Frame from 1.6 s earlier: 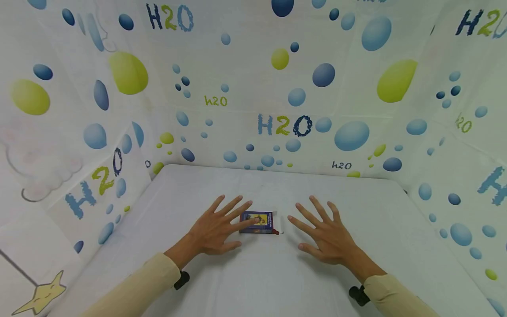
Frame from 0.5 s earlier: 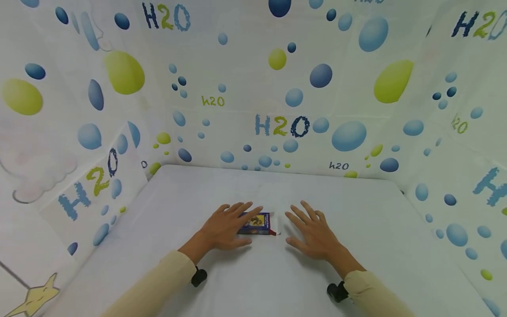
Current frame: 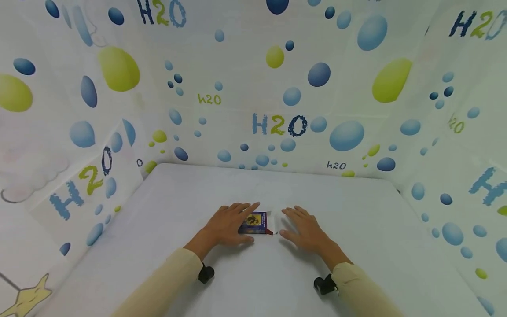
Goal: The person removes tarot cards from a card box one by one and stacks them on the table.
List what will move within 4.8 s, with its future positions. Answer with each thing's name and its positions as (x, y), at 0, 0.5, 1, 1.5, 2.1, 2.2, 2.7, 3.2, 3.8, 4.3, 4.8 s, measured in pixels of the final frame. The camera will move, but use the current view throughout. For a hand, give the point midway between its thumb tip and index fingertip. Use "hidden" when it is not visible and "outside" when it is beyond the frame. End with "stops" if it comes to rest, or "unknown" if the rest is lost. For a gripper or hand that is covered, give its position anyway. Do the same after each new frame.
left hand: (251, 221) (255, 221) (255, 222) (256, 222) (263, 224) (262, 225) (260, 229) (261, 226) (262, 221) stops

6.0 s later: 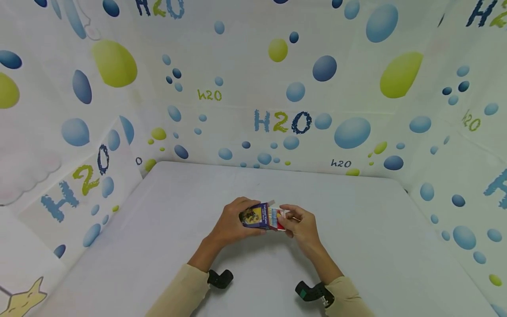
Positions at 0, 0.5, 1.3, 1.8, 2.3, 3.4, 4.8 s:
purple and yellow tarot card box: (253, 217) (251, 216) (249, 214) (250, 215) (250, 216) (246, 214) (243, 212)
tarot card with black, blue and red bands: (275, 217) (276, 218) (278, 218) (280, 220) (280, 226) (286, 228) (287, 238)
left hand: (257, 218) (255, 216) (253, 215) (253, 216) (252, 216) (249, 214) (247, 214)
right hand: (273, 212) (277, 212) (283, 213) (281, 216) (281, 220) (289, 227) (290, 240)

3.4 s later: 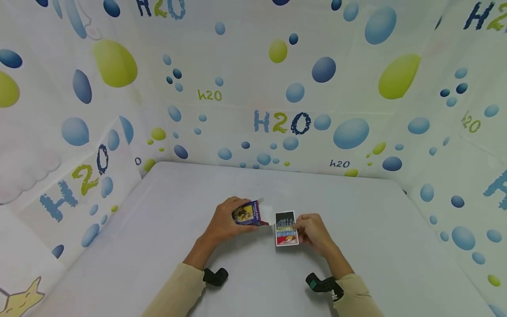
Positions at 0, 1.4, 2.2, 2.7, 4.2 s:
purple and yellow tarot card box: (246, 214) (243, 213) (244, 213) (246, 215) (257, 221)
tarot card with black, blue and red bands: (286, 228) (286, 238) stops
left hand: (248, 214) (246, 214) (247, 214) (250, 215) (259, 222)
right hand: (289, 227) (290, 240) (289, 240) (289, 232) (267, 222)

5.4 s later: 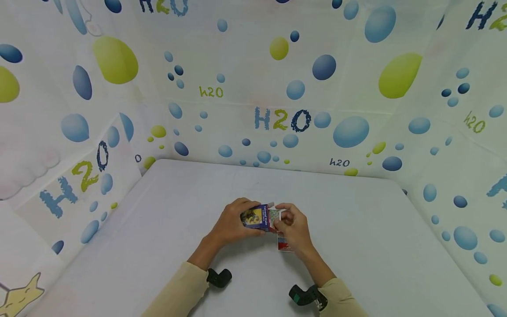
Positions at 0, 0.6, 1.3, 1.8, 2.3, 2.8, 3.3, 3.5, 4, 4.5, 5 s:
purple and yellow tarot card box: (253, 217) (253, 217) (250, 215) (248, 214) (246, 213) (246, 212) (245, 212) (244, 211) (242, 209) stops
tarot card with dark stripes and white figure: (275, 219) (275, 220) (275, 221) (275, 220) (275, 219) (276, 222) (274, 223) (274, 222) (275, 222) (277, 222) (270, 231)
left hand: (256, 219) (255, 218) (253, 217) (251, 215) (249, 213) (249, 213) (248, 212) (247, 211) (245, 210) stops
right hand: (268, 214) (272, 214) (278, 215) (281, 217) (281, 218) (278, 220) (275, 223) (275, 223) (276, 223) (278, 223) (270, 230)

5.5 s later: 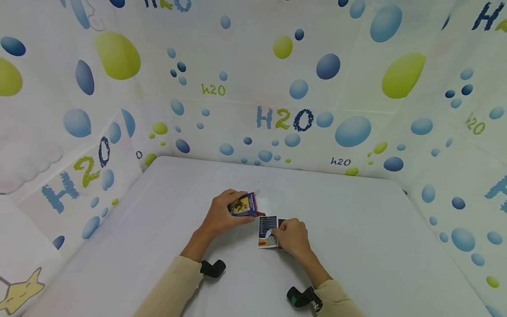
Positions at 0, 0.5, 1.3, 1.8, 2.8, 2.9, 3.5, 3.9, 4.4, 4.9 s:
purple and yellow tarot card box: (242, 205) (242, 205) (243, 205) (244, 207) (256, 216) (258, 217) stops
left hand: (244, 206) (245, 206) (246, 206) (247, 208) (260, 217) (261, 218) (265, 219) stops
right hand: (270, 235) (270, 236) (271, 236) (275, 234) (275, 213) stops

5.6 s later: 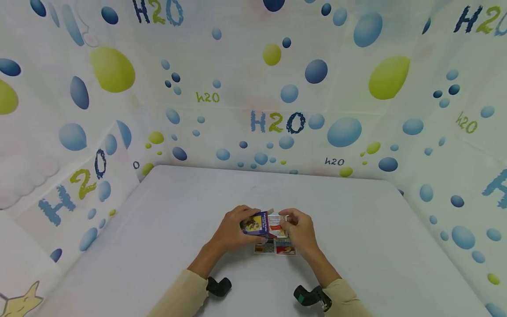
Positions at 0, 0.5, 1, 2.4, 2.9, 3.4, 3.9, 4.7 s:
white tarot card with red-robed figure: (276, 225) (276, 225) (275, 225) (276, 229) (280, 231) (279, 232) (284, 232) (284, 238)
left hand: (257, 225) (253, 224) (251, 223) (252, 223) (256, 225) (254, 224) (253, 223) (249, 218)
right hand: (274, 217) (275, 218) (278, 219) (277, 228) (281, 230) (280, 230) (285, 233) (286, 237)

